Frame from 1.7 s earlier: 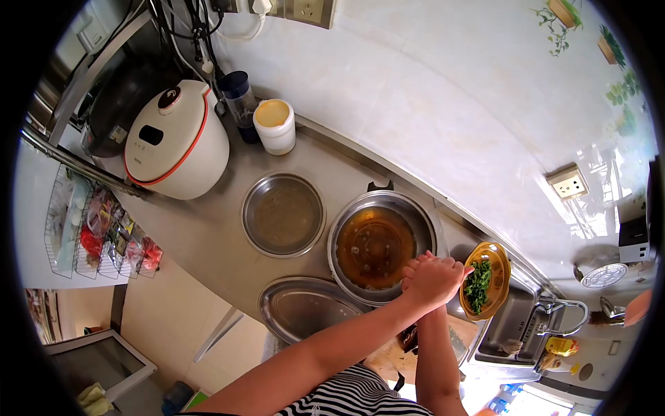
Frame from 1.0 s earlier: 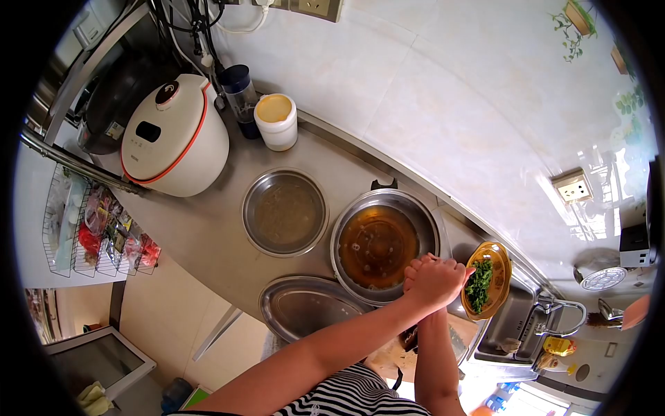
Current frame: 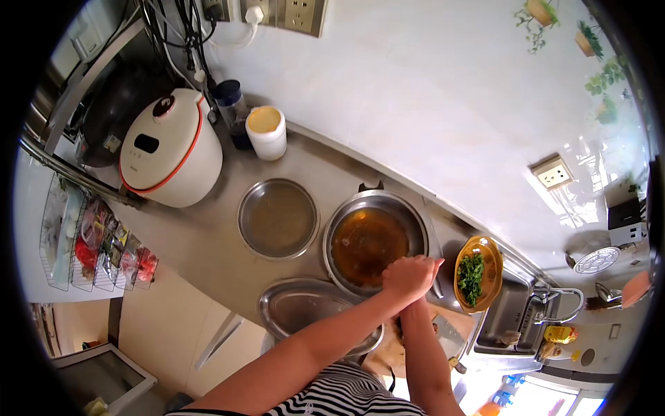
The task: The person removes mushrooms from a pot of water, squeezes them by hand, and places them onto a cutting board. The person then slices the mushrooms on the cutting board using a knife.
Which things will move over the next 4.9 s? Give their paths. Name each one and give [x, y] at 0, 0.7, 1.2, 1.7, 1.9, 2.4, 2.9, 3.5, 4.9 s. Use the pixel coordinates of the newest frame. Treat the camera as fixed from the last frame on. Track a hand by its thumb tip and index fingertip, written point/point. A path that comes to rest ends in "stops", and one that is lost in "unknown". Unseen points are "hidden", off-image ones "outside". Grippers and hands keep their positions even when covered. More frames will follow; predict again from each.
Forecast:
soaked brown mushrooms: hidden [397, 254] [391, 272] [376, 279] [378, 289] [416, 333] [425, 343] [429, 335] [415, 332]
steel cleaver: [450, 338] [450, 338] [450, 338] [450, 338] [446, 336] [436, 330] [433, 330] [458, 351] [426, 344]
left hand: [439, 263]/[424, 270] [387, 235]/[400, 237] [377, 255]/[388, 253] [361, 265]/[370, 261] [370, 273]/[378, 272] [427, 333]/[422, 328] [424, 350]/[429, 339] [439, 345]/[447, 336] [426, 353]/[436, 348]
right hand: [441, 254]/[410, 252] [408, 236]/[389, 243] [448, 250]/[417, 242] [427, 254]/[415, 244] [437, 278]/[430, 267] [452, 362]/[454, 356] [452, 365]/[456, 357] [470, 389]/[478, 380] [445, 378]/[446, 376]

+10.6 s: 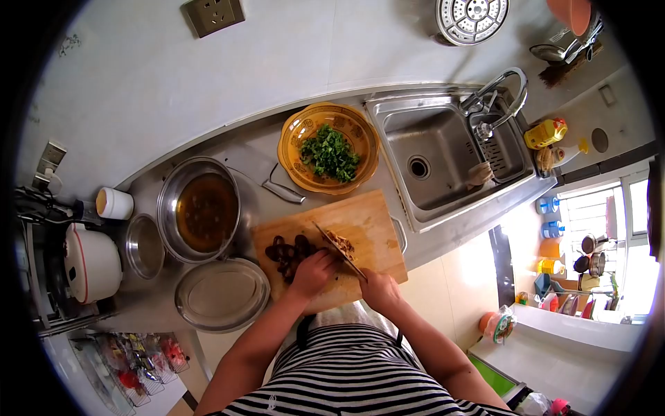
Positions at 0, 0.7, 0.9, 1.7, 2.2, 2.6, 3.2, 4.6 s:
steel cleaver: [339, 250] [336, 259] [339, 262] [347, 247] [347, 254] [335, 243] [331, 247] [328, 238]
left hand: [333, 268]/[338, 261] [329, 273]/[336, 266] [328, 274]/[334, 267] [322, 266]/[325, 255] [332, 263]/[338, 255] [329, 264]/[337, 255] [329, 265]/[336, 256] [324, 262]/[331, 255]
right hand: [361, 277]/[360, 274] [357, 284]/[358, 282] [366, 290]/[365, 289] [365, 279]/[368, 282] [369, 285]/[371, 284] [357, 277]/[359, 276] [354, 278]/[358, 277] [347, 270]/[352, 270]

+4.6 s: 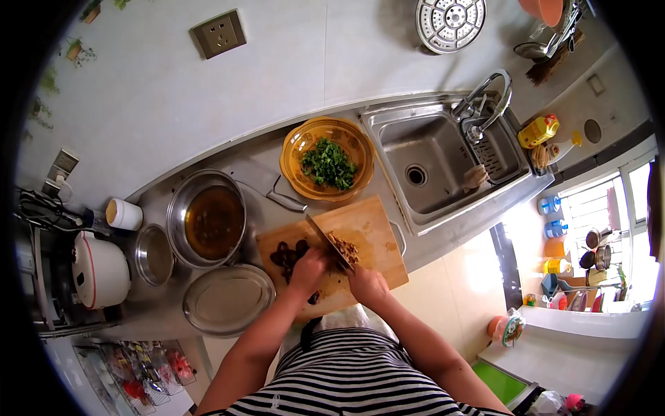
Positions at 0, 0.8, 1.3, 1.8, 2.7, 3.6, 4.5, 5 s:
steel cleaver: [329, 242] [353, 248] [340, 252] [337, 244] [332, 243] [328, 242] [325, 240] [325, 237]
right hand: [348, 272]/[353, 272] [370, 278]/[373, 281] [365, 284]/[367, 282] [360, 274]/[360, 270] [353, 270]/[356, 270] [349, 270]/[352, 268] stops

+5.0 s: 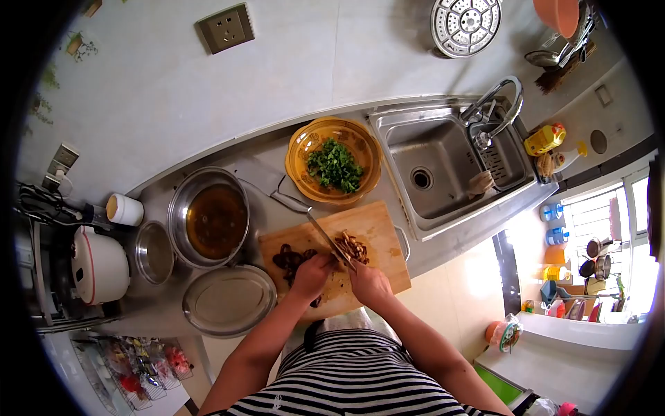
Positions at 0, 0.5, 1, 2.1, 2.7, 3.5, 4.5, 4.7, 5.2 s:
steel cleaver: [329, 240] [331, 245] [345, 250] [337, 255] [335, 256] [330, 242] [323, 249] [331, 250] [330, 247]
right hand: [350, 271]/[355, 271] [352, 278]/[355, 279] [368, 281]/[370, 282] [360, 286]/[362, 284] [357, 284]/[362, 284] [350, 276]/[354, 276] [345, 279]/[350, 280] [353, 281]/[359, 283] [350, 278]/[357, 280]

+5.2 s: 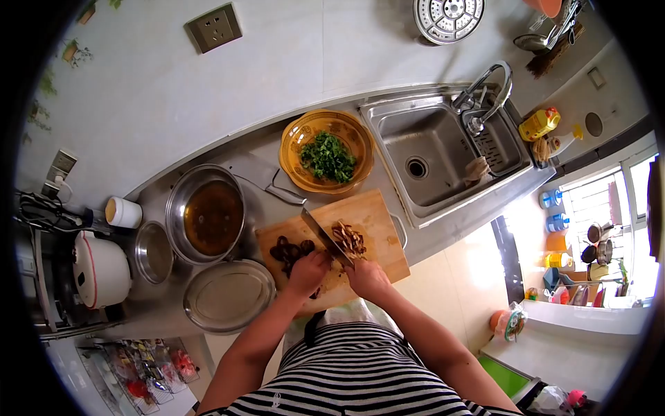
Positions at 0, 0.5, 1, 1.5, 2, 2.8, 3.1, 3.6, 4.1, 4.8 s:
steel cleaver: [326, 237] [328, 233] [351, 238] [335, 245] [336, 242] [328, 238] [326, 239] [328, 243] [325, 234] [324, 238]
left hand: [325, 267]/[330, 261] [324, 267]/[328, 262] [327, 256]/[324, 245] [337, 263]/[344, 256] [337, 264]/[344, 257] [335, 265]/[343, 254] [335, 267]/[343, 257] [330, 266]/[338, 257] stops
right hand: [347, 267]/[354, 269] [346, 266]/[352, 267] [369, 270]/[373, 274] [362, 276]/[362, 271] [363, 270]/[361, 266] [353, 267]/[355, 265] [352, 267]/[353, 265] [352, 272]/[354, 270] [346, 265]/[351, 264] [345, 268]/[350, 269]

